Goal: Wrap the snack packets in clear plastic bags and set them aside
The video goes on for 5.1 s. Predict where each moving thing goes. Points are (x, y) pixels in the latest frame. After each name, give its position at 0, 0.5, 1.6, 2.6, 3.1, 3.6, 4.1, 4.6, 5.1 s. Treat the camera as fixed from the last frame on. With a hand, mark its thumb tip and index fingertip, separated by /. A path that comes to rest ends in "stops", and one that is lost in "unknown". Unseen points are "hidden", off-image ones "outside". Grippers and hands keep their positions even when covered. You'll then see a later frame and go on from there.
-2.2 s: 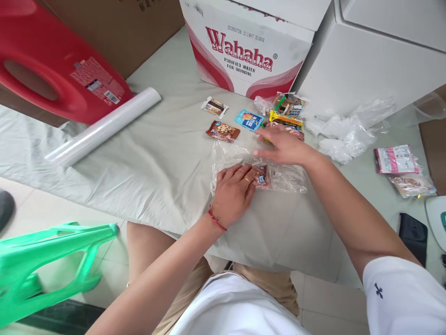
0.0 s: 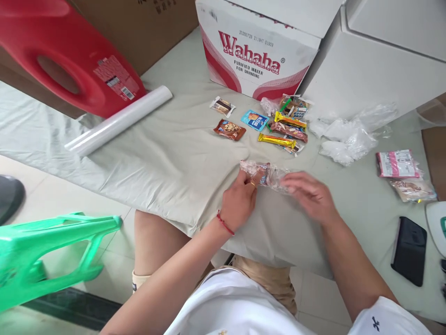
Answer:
red and pink snack packet: (256, 173) (259, 175) (243, 173) (249, 170) (256, 203) (259, 198) (267, 219) (410, 178) (442, 158)
clear plastic wrap sheet: (268, 177) (273, 178) (245, 172) (249, 170) (256, 200) (258, 195) (267, 216) (411, 180) (442, 157)
left hand: (254, 186)/(261, 174) (256, 187)/(268, 176) (235, 173)/(240, 166) (242, 155)/(247, 162) (258, 185)/(257, 182) (260, 186)/(257, 180) (263, 199)/(256, 190) unknown
right hand: (290, 187)/(278, 182) (289, 173)/(288, 174) (242, 179)/(247, 163) (253, 176)/(247, 163) (264, 187)/(256, 187) (267, 181)/(264, 181) (267, 198)/(262, 199) (426, 170)/(436, 176) (360, 158)/(360, 154)

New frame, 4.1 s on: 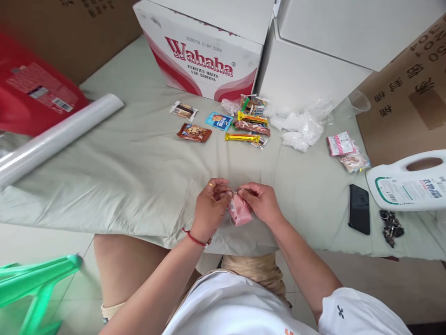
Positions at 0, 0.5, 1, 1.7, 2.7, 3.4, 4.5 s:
red and pink snack packet: (240, 209) (348, 154) (363, 134) stops
clear plastic wrap sheet: (239, 207) (349, 155) (363, 133) stops
clear plastic wrap sheet: (295, 140) (295, 140) (295, 140) (259, 169) (257, 173) (256, 166) (254, 173)
right hand: (238, 191)/(235, 194) (357, 145)/(364, 149) (313, 143)/(313, 140) (267, 167)/(269, 171) (274, 167)/(268, 173) (271, 170)/(274, 171) (281, 166)/(279, 172)

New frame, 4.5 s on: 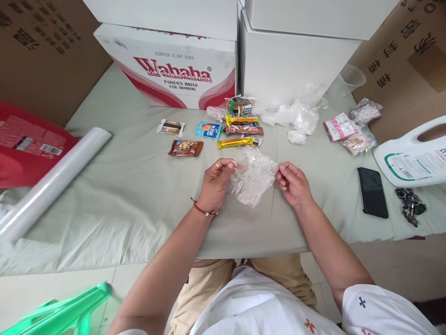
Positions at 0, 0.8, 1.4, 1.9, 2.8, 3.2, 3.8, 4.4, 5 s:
clear plastic wrap sheet: (254, 178) (247, 188) (249, 188) (246, 193) (248, 199) (250, 196) (245, 186) (242, 186) (240, 190)
left hand: (234, 164)/(234, 165) (233, 179)/(229, 181) (237, 179)/(232, 181) (241, 180)/(243, 177) (242, 187)/(244, 184) (241, 190)/(241, 187) (227, 182)/(227, 181) (228, 181)/(227, 183) (223, 181)/(220, 180)
right hand: (280, 166)/(280, 171) (265, 173)/(270, 176) (266, 177)/(261, 182) (265, 184)/(265, 192) (262, 185)/(263, 189) (268, 184)/(271, 187) (281, 177)/(269, 179) (267, 183)/(264, 183) (262, 187)/(268, 193)

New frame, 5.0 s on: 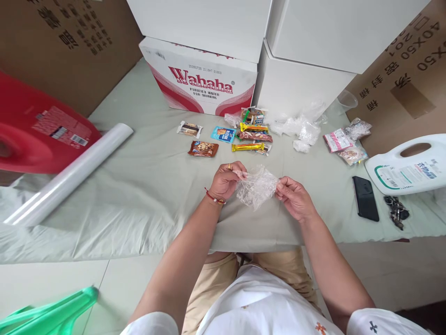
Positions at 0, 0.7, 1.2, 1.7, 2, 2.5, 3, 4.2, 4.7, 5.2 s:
clear plastic wrap sheet: (257, 187) (257, 188) (256, 187) (259, 186) (260, 189) (256, 180) (251, 181) (244, 177) (245, 176) (253, 179)
left hand: (243, 178)/(241, 178) (245, 177)/(242, 178) (243, 178)/(238, 179) (239, 164)/(248, 168) (261, 188)/(261, 179) (255, 172)/(253, 175) (251, 166)/(246, 171) (239, 153)/(234, 166) (241, 155)/(235, 167) (245, 158)/(240, 167)
right hand: (278, 185)/(281, 191) (279, 181)/(280, 188) (281, 185)/(284, 190) (286, 181)/(290, 188) (286, 178)/(288, 185) (296, 179)/(294, 188) (268, 182)/(264, 176) (255, 187)/(256, 193) (240, 180)/(241, 184) (272, 184)/(273, 189)

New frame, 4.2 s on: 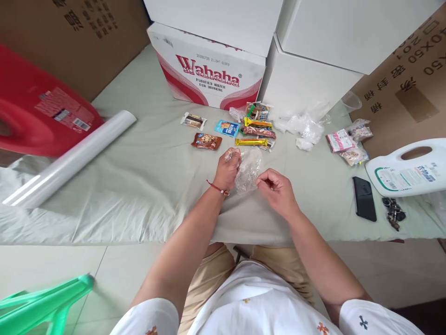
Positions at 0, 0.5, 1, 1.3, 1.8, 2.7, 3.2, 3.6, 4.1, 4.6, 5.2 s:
clear plastic wrap sheet: (247, 170) (248, 169) (256, 173) (255, 171) (258, 170) (266, 176) (271, 189) (264, 198) (261, 209) (256, 207) (259, 203)
left hand: (244, 147)/(238, 159) (245, 148)/(238, 161) (250, 152)/(243, 161) (247, 149)/(240, 160) (242, 147)/(237, 158) (284, 214)/(283, 202) (279, 193)/(274, 177) (238, 178)/(237, 187) (224, 192)/(225, 198) (232, 201)/(227, 186) (231, 175)/(228, 189)
right hand: (258, 181)/(259, 187) (244, 173)/(245, 177) (275, 178)/(276, 183) (281, 174)/(282, 182) (279, 180)/(278, 185) (286, 196)/(278, 188) (282, 194)/(277, 196) (291, 194)/(286, 196) (281, 210)/(280, 191) (270, 184)/(268, 192) (280, 175)/(279, 180)

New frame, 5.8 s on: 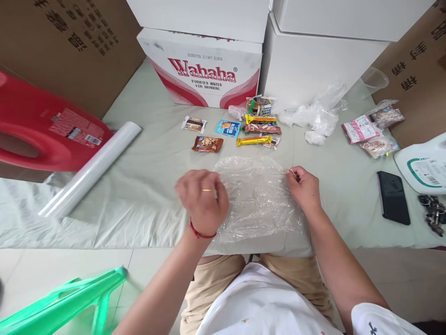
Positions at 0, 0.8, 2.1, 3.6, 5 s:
yellow and brown snack bars: (259, 135) (259, 135) (259, 125) (243, 189) (245, 188)
left hand: (223, 182)/(223, 173) (242, 173)/(239, 159) (238, 173)/(239, 161) (231, 166)/(237, 161) (231, 167)/(238, 160)
right hand: (287, 172)/(286, 177) (272, 219)/(268, 196) (263, 133)/(266, 127) (247, 196)/(241, 183) (246, 199)/(243, 183)

